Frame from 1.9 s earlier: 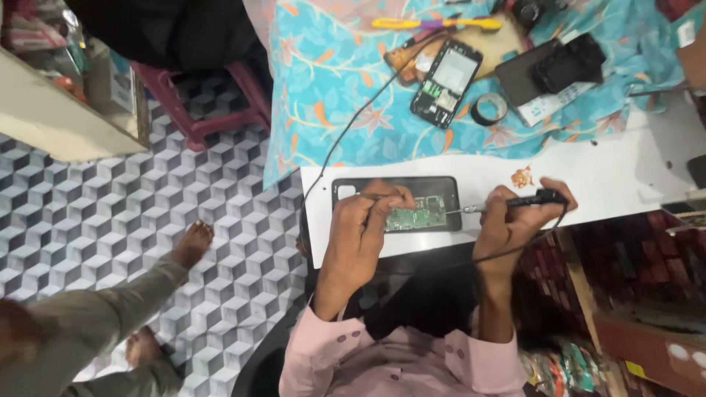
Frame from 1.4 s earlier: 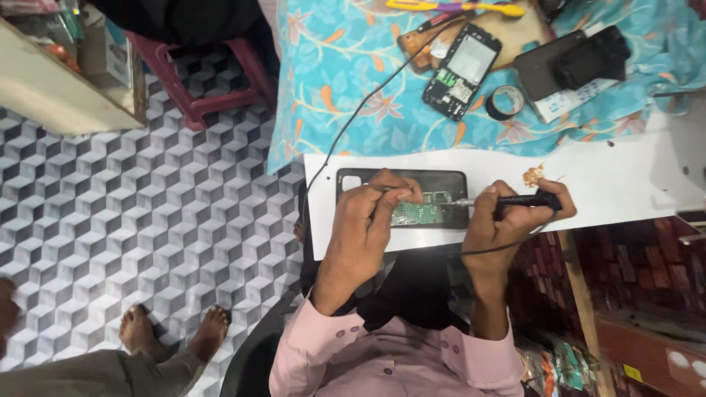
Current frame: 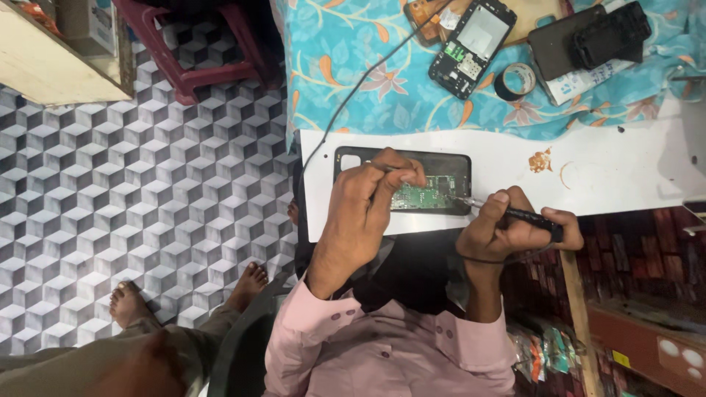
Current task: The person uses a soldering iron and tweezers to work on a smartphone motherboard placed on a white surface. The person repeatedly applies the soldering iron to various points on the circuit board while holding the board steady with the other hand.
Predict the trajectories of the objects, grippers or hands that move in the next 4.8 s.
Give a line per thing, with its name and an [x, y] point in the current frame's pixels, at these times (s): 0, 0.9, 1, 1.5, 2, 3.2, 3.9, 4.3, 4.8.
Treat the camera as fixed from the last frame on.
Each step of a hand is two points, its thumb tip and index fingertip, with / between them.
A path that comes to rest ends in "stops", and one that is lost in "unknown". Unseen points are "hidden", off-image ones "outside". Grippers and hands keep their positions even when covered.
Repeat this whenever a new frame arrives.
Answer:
black corded soldering iron: [510, 212] [515, 199] [515, 200] [519, 201] [519, 194] [516, 198] [513, 203] [542, 186] [525, 180]
right hand: [503, 197]/[497, 214] [507, 187]/[485, 208] [508, 187]/[488, 205] [510, 192]/[502, 216] [513, 177]/[525, 192] [503, 187]/[494, 207] [509, 188]/[521, 189] [534, 171]/[586, 170] [513, 162]/[568, 157]

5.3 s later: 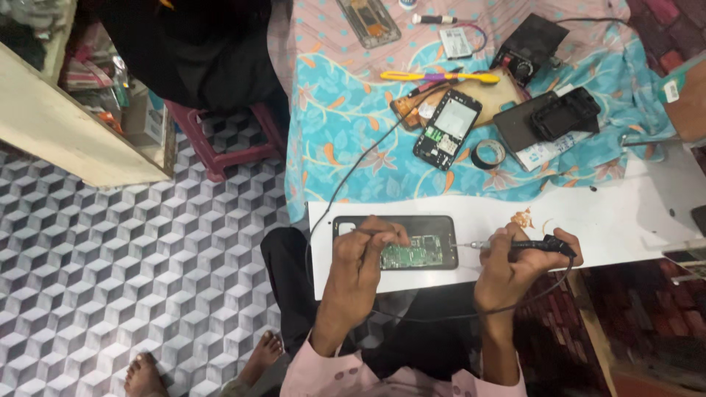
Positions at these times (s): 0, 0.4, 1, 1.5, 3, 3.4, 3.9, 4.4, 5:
black corded soldering iron: [513, 245] [509, 240] [490, 245] [494, 251] [494, 234] [490, 237] [490, 241] [485, 247] [488, 251]
left hand: [388, 229]/[394, 240] [387, 230]/[392, 243] [386, 226]/[396, 239] [388, 217]/[394, 209] [389, 228]/[398, 237] [388, 229]/[397, 234] [388, 231]/[402, 238] [389, 226]/[401, 233] [385, 227]/[392, 228]
right hand: [498, 227]/[542, 228] [497, 223]/[544, 222] [471, 235]/[472, 259] [483, 240]/[485, 257] [486, 220]/[525, 215] [482, 224]/[489, 235] [481, 228]/[497, 236] [477, 229]/[467, 252] [482, 240]/[476, 251]

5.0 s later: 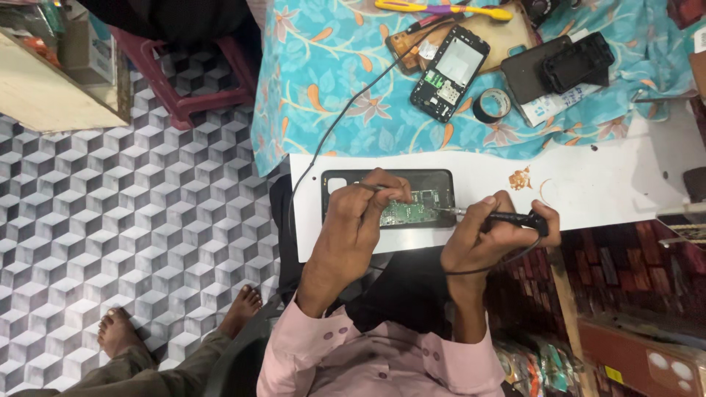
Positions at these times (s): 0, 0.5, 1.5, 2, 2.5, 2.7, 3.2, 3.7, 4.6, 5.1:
black corded soldering iron: [493, 216] [499, 200] [493, 208] [492, 212] [480, 232] [479, 232] [480, 239] stops
left hand: [389, 188]/[396, 188] [399, 194]/[406, 199] [399, 192]/[405, 195] [390, 193]/[401, 193] [395, 190]/[400, 194] [395, 191]/[402, 196] [392, 190]/[392, 190] [391, 198]/[402, 200] [388, 189]/[399, 194] [389, 193]/[397, 195]
right hand: [489, 204]/[479, 216] [494, 182]/[534, 176] [487, 189]/[502, 201] [484, 195]/[495, 205] [473, 212]/[479, 217] [477, 212]/[493, 220] [479, 221]/[488, 222] [484, 219]/[502, 229] [481, 217]/[477, 227] [477, 215]/[502, 225]

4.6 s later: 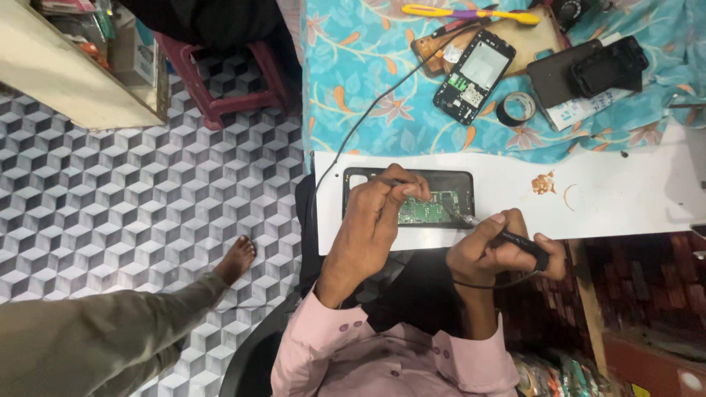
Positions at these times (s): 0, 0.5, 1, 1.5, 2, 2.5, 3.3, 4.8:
black corded soldering iron: [503, 235] [501, 237] [501, 239] [504, 236] [504, 235] [512, 215] [519, 207] [513, 220]
right hand: [499, 217]/[496, 228] [496, 215]/[521, 226] [497, 217]/[499, 225] [499, 218]/[511, 221] [498, 220]/[514, 226] [505, 204]/[538, 196] [510, 193]/[505, 199] [499, 208]/[491, 222]

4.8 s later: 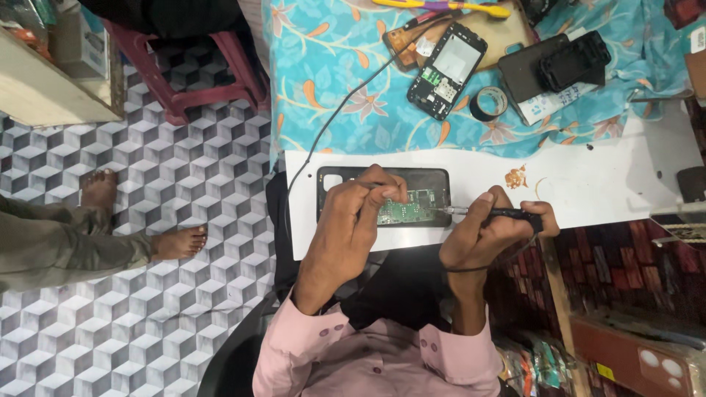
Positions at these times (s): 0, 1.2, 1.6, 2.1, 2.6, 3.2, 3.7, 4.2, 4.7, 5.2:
black corded soldering iron: [492, 213] [495, 206] [495, 203] [496, 206] [485, 211] [500, 186] [496, 191] [497, 196] stops
right hand: [479, 202]/[471, 215] [491, 193]/[500, 204] [498, 187]/[506, 203] [489, 195]/[485, 204] [471, 204]/[486, 213] [491, 180]/[524, 171] [493, 175]/[500, 189] [492, 184]/[480, 204] [495, 187]/[492, 202] [492, 193]/[510, 192]

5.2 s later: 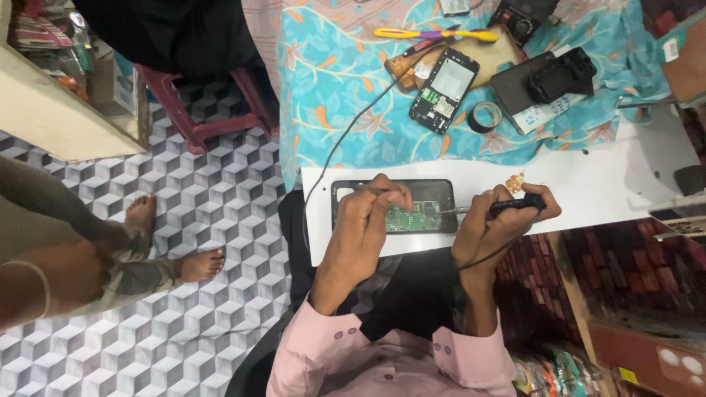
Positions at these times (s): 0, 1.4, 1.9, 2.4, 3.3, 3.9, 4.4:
black corded soldering iron: [493, 206] [480, 215] [482, 219] [480, 221] [484, 225] [491, 223] [497, 201]
right hand: [490, 200]/[506, 198] [473, 196]/[466, 212] [480, 202]/[511, 202] [475, 203]/[502, 207] [479, 208]/[504, 218] [488, 210]/[495, 219] [492, 186]/[527, 184]

